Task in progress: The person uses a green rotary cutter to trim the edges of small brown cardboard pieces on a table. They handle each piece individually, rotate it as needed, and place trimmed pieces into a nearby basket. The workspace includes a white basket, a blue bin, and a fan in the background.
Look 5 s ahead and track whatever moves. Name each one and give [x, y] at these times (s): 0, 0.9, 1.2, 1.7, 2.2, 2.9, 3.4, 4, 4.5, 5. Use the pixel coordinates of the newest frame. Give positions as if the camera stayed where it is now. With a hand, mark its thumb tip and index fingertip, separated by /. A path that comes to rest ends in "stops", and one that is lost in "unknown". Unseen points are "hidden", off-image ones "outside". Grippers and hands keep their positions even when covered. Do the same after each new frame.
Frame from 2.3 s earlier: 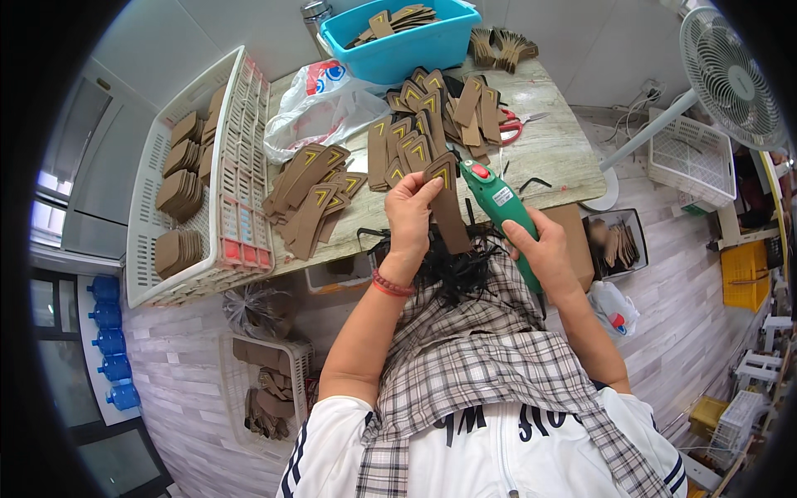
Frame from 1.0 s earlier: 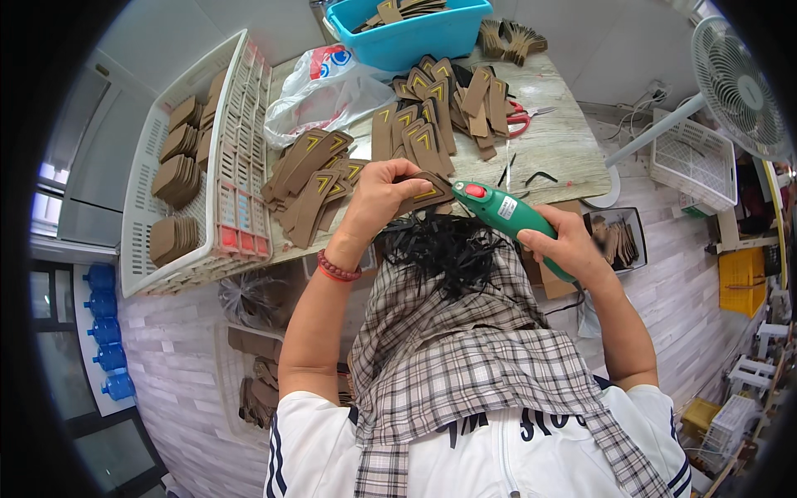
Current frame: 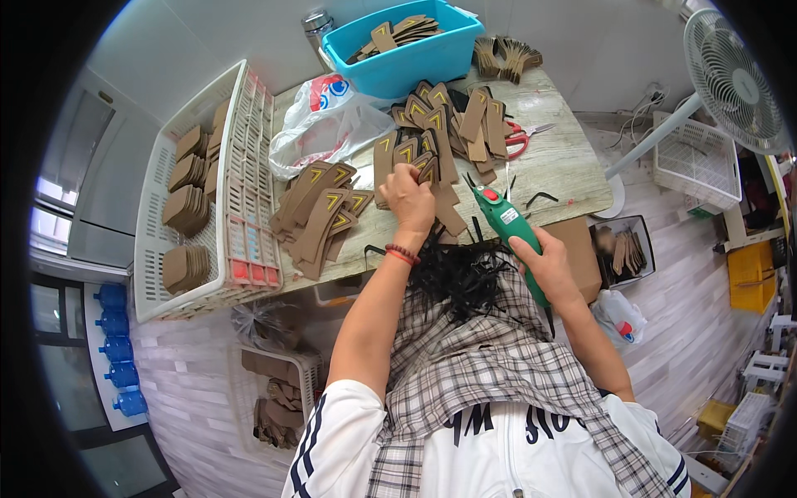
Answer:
brown piece with yellow chevron: [436, 193] [454, 199] [468, 216] [438, 212] [433, 199] [418, 221] [317, 223] stops
brown piece with yellow chevron: hidden hidden hidden hidden hidden [423, 183] [423, 183] [438, 189] [456, 192] [473, 215]
left hand: [423, 182]/[415, 173] [439, 181]/[439, 182] [452, 191]/[451, 193] [434, 187]/[438, 188] [431, 188]/[434, 187] [428, 216]/[427, 216] [410, 178]/[392, 168] [419, 164]/[414, 161] [438, 170]/[437, 171] [456, 190]/[453, 192]

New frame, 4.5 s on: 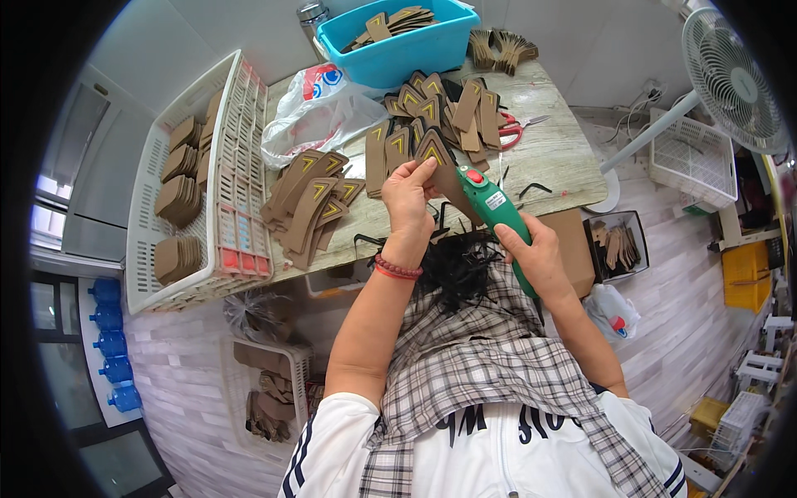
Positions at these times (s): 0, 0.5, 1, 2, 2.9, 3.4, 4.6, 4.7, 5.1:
green electric cutter: [497, 209] [501, 204] [505, 208] [493, 220] [501, 224] [505, 231] [507, 222] [510, 225] [511, 228]
brown piece with yellow chevron: [447, 181] [464, 204] [428, 198] [411, 207] [299, 212] stops
brown piece with yellow chevron: hidden hidden hidden hidden [420, 207] [444, 225] [467, 216] [454, 219] [430, 202]
left hand: [430, 159]/[428, 160] [448, 179]/[445, 181] [426, 172]/[429, 170] [417, 198]/[415, 200] [408, 197]/[398, 184] [431, 222]/[430, 214] [449, 195]/[448, 194] [444, 194]/[442, 190] [425, 187]/[428, 184]
right hand: [498, 229]/[499, 221] [499, 224]/[501, 219] [508, 227]/[509, 225] [503, 241]/[503, 228] [508, 241]/[507, 238] [507, 250]/[507, 242] [508, 244]/[509, 231] [511, 245]/[511, 234] [516, 250]/[514, 241]

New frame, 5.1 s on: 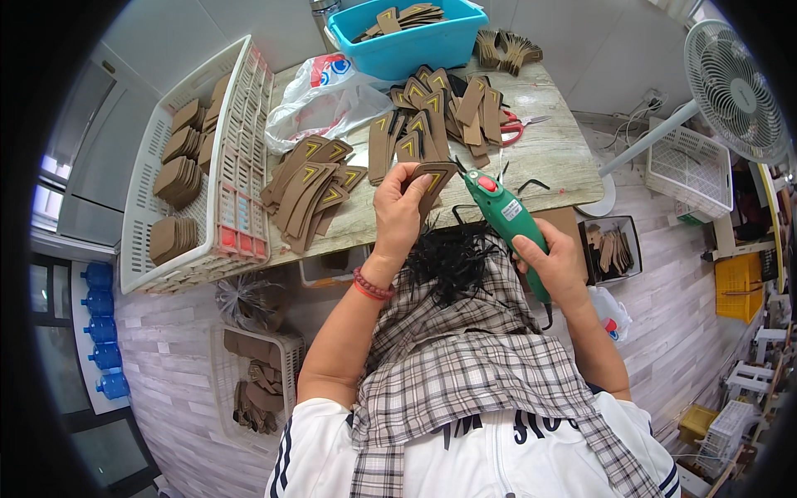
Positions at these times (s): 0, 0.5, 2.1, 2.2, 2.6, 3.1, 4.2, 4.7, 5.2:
green electric cutter: [511, 219] [515, 224] [495, 233] [495, 232] [488, 230] [483, 231] [495, 219] [487, 195] [492, 198]
brown piece with yellow chevron: [431, 190] [429, 192] [418, 213] [418, 213] [406, 210] [405, 214] [301, 195] stops
brown piece with yellow chevron: [380, 147] [380, 147] [380, 147] [380, 147] [380, 147] [380, 147] [383, 128] [382, 135] [442, 161]
left hand: [428, 175]/[431, 173] [427, 183]/[426, 182] [422, 204]/[421, 206] [423, 205]/[422, 207] [411, 202]/[410, 203] [411, 204]/[410, 207] [387, 135]/[372, 125] [375, 122]/[373, 116] [425, 146]/[424, 146]
right hand: [515, 240]/[513, 232] [527, 246]/[523, 231] [505, 254]/[507, 245] [504, 253]/[505, 245] [498, 251]/[500, 242] [493, 251]/[497, 245] [499, 234]/[500, 230] [489, 213]/[492, 210] [492, 218]/[494, 211]

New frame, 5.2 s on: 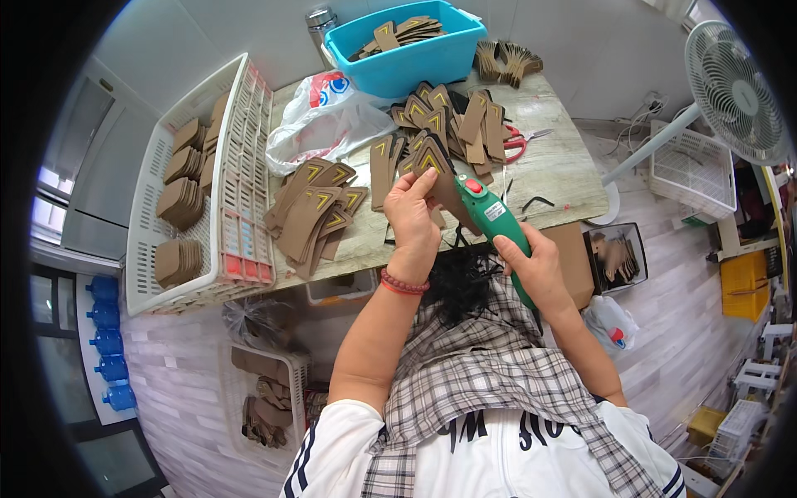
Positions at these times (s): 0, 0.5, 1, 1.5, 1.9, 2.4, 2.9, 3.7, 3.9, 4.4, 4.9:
green electric cutter: [496, 220] [504, 216] [511, 223] [512, 232] [509, 239] [493, 223] [512, 231] [515, 239] [514, 240] [519, 236] [527, 234]
brown piece with yellow chevron: [445, 184] [470, 213] [430, 207] [422, 198] [422, 207] [380, 201] [305, 221] stops
brown piece with yellow chevron: [411, 187] [411, 187] [411, 187] [411, 187] [411, 187] [411, 187] [425, 193] [446, 196] [457, 201] [474, 206] [486, 228]
left hand: [428, 168]/[427, 168] [451, 190]/[451, 189] [426, 183]/[432, 183] [417, 187]/[420, 189] [420, 199]/[418, 201] [377, 201]/[374, 198] [416, 177]/[401, 173] [433, 172]/[432, 167] [439, 174]/[434, 173] [461, 186]/[457, 185] [472, 202]/[471, 202]
right hand: [496, 241]/[498, 232] [505, 236]/[505, 229] [513, 244]/[512, 238] [518, 254]/[517, 244] [518, 261]/[518, 250] [498, 242]/[493, 230] [512, 242]/[514, 242] [516, 249]/[513, 237] [516, 252]/[514, 238] [519, 250]/[517, 234] [528, 247]/[526, 229]

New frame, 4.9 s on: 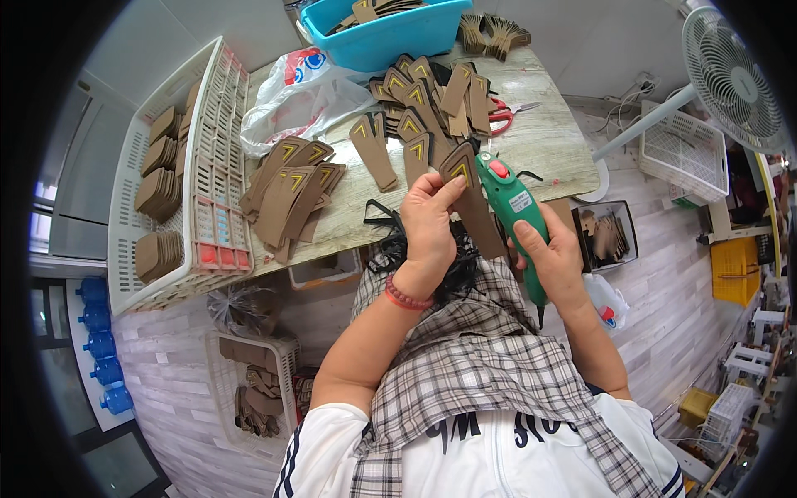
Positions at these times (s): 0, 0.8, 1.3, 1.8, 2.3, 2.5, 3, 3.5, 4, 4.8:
green electric cutter: [517, 209] [524, 220] [518, 228] [483, 215] [505, 222] [506, 216] [503, 208] [508, 203] [512, 205] [514, 217]
brown piece with yellow chevron: [472, 202] [434, 180] [427, 189] [400, 201] [286, 194] stops
brown piece with yellow chevron: [417, 156] [417, 156] [417, 156] [417, 156] [425, 163] [427, 164] [455, 162] [470, 179] [445, 193] [422, 174]
left hand: [457, 176]/[456, 175] [425, 169]/[429, 168] [424, 180]/[425, 181] [390, 187]/[389, 190] [423, 159]/[407, 154] [418, 150]/[411, 147] [436, 141]/[434, 143] [453, 160]/[454, 161] [442, 168]/[445, 167] [415, 170]/[417, 165]
right hand: [518, 223]/[515, 205] [527, 236]/[521, 212] [526, 245]/[520, 220] [489, 232]/[485, 213] [506, 229]/[503, 223] [506, 224]/[502, 219] [502, 218]/[498, 208] [508, 212]/[504, 206] [513, 216]/[509, 204] [516, 234]/[512, 214]

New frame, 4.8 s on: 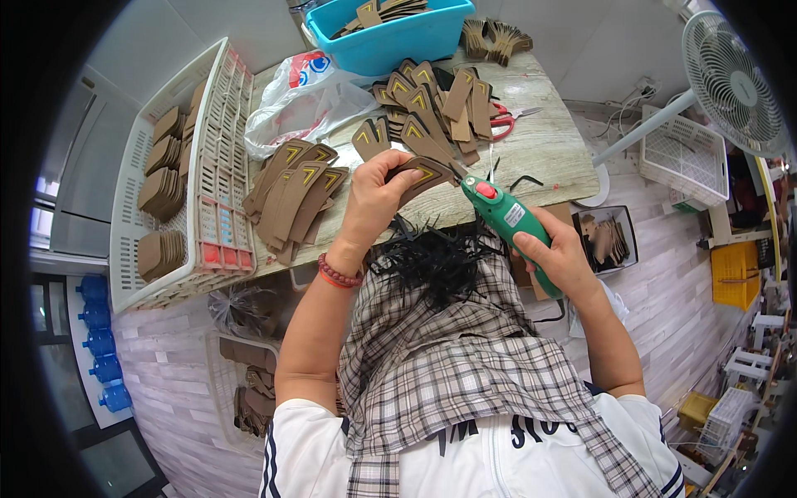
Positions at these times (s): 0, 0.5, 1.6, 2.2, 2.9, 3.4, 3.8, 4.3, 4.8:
green electric cutter: [513, 220] [499, 220] [497, 209] [499, 214] [508, 211] [509, 214] [510, 220] [491, 217] [497, 216]
brown piece with yellow chevron: [423, 178] [416, 195] [285, 199] [285, 199] [285, 199] [285, 199] [285, 199] [285, 199] hidden
brown piece with yellow chevron: [384, 132] [384, 132] [416, 159] [449, 177] [438, 203] [420, 194] [417, 184] [409, 202] [293, 200]
left hand: [417, 174]/[418, 169] [418, 190]/[415, 189] [397, 138]/[395, 143] [432, 158]/[433, 159] [436, 176]/[439, 173] [421, 171]/[424, 169] [416, 180]/[414, 179] [416, 199]/[416, 197] [372, 158]/[354, 142]
right hand: [516, 237]/[512, 217] [502, 239]/[498, 213] [496, 222]/[494, 210] [498, 225]/[496, 210] [508, 224]/[504, 208] [511, 228]/[505, 215] [513, 236]/[506, 218] [495, 236]/[491, 210] [497, 227]/[494, 215]

